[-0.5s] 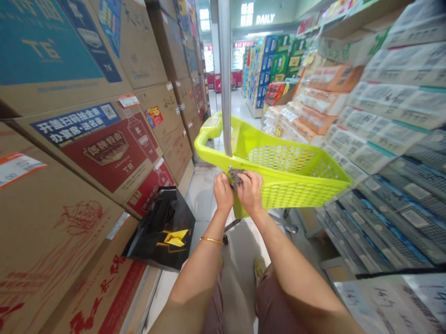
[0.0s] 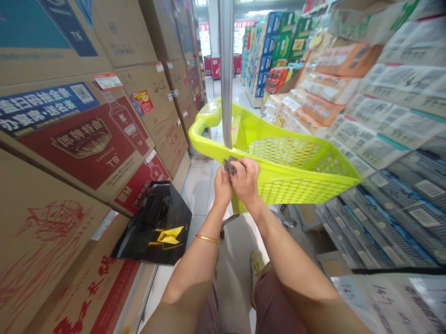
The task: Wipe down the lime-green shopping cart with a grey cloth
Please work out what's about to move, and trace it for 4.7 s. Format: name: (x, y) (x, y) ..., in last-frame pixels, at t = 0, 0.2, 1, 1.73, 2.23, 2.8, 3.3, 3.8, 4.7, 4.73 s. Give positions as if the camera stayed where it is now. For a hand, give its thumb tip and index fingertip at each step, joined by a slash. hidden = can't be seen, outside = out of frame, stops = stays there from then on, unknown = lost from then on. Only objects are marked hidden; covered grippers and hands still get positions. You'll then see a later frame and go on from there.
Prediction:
grey cloth: (231, 167) (231, 176) (231, 173) (230, 166) (232, 183) (230, 175) (230, 165) (231, 182) stops
right hand: (231, 169)/(229, 163) (233, 177)/(230, 172) (231, 173)/(230, 168) (231, 167)/(230, 161) (235, 182)/(231, 179) (232, 176)/(231, 170) (233, 168)/(230, 161) (236, 181)/(231, 176) stops

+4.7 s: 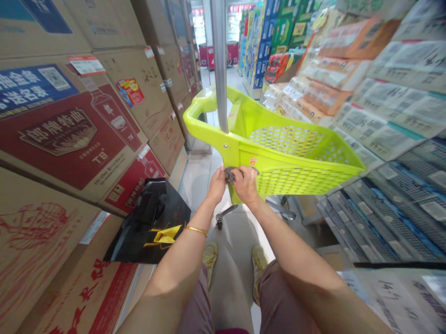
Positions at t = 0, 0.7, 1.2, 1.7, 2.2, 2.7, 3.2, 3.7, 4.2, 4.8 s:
grey cloth: (231, 175) (231, 166) (234, 181) (229, 173) (228, 172) (225, 177) (221, 166) (231, 184) (222, 172) (224, 182)
right hand: (234, 175)/(230, 172) (235, 165)/(232, 160) (232, 183)/(228, 180) (232, 172)/(229, 168) (228, 174)/(224, 169) (223, 181)/(220, 175) (222, 169)/(220, 163) (226, 188)/(223, 184) (225, 173)/(223, 167) (225, 183)/(223, 178)

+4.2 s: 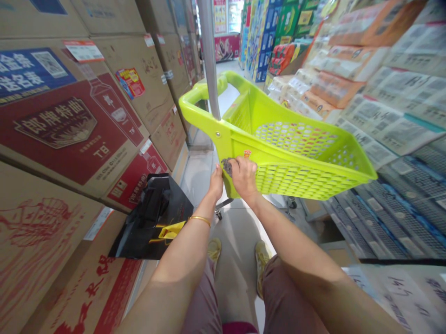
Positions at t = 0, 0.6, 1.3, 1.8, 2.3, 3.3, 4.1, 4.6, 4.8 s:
grey cloth: (229, 166) (230, 177) (233, 179) (228, 166) (246, 180) (232, 175) (250, 183) (233, 177) (252, 183)
right hand: (232, 167)/(229, 161) (232, 178)/(229, 173) (233, 182)/(230, 177) (230, 168)/(228, 163) (229, 185)/(226, 182) (232, 177)/(229, 172) (231, 190)/(229, 186) (233, 181)/(230, 176) (232, 189)/(229, 185)

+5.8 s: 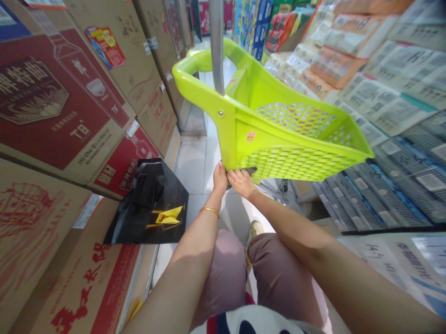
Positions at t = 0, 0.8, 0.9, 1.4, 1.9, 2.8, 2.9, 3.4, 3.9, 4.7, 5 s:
grey cloth: (249, 172) (251, 170) (250, 174) (241, 166) (249, 176) (251, 171) (252, 170) (254, 166) (241, 158) (246, 147) (247, 146)
left hand: (220, 162)/(227, 165) (220, 162)/(228, 166) (220, 162)/(228, 165) (221, 161)/(228, 165) (220, 162)/(228, 164) (220, 162)/(227, 166) (220, 162)/(227, 166) (220, 162)/(228, 167) (233, 151)/(221, 145) stops
right hand: (229, 179)/(226, 175) (230, 175)/(227, 171) (230, 179)/(227, 175) (231, 168)/(228, 164) (231, 184)/(228, 181) (230, 178)/(227, 175) (231, 176)/(228, 174) (232, 171)/(229, 167) (241, 158)/(237, 153) (249, 147)/(245, 141) (246, 145)/(242, 139)

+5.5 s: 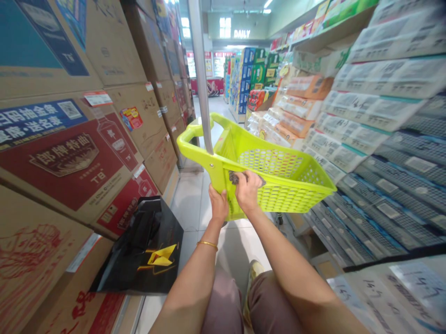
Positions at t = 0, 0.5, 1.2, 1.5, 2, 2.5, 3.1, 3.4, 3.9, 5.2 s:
grey cloth: (238, 178) (239, 189) (242, 199) (243, 202) (248, 200) (241, 190) (247, 204) (242, 195) (246, 202) (246, 209)
left hand: (223, 190)/(215, 182) (217, 188)/(217, 185) (218, 187)/(215, 184) (225, 199)/(218, 193) (237, 204)/(237, 201) (235, 201)/(235, 201) (233, 200)/(235, 198) stops
right hand: (238, 181)/(233, 175) (230, 193)/(227, 188) (235, 205)/(231, 202) (246, 204)/(240, 199) (249, 200)/(248, 196) (242, 193)/(238, 187) (240, 209)/(237, 206) (245, 196)/(241, 192) (239, 208)/(235, 205) (238, 214)/(235, 212)

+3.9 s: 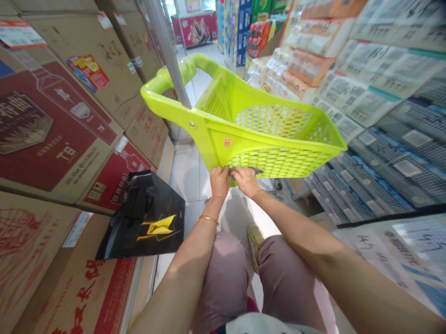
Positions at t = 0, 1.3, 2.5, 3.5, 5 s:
grey cloth: (242, 171) (242, 178) (242, 175) (241, 172) (234, 152)
right hand: (235, 177)/(231, 174) (234, 183)/(231, 181) (234, 182)/(230, 179) (234, 176)/(230, 172) (233, 155)/(227, 150)

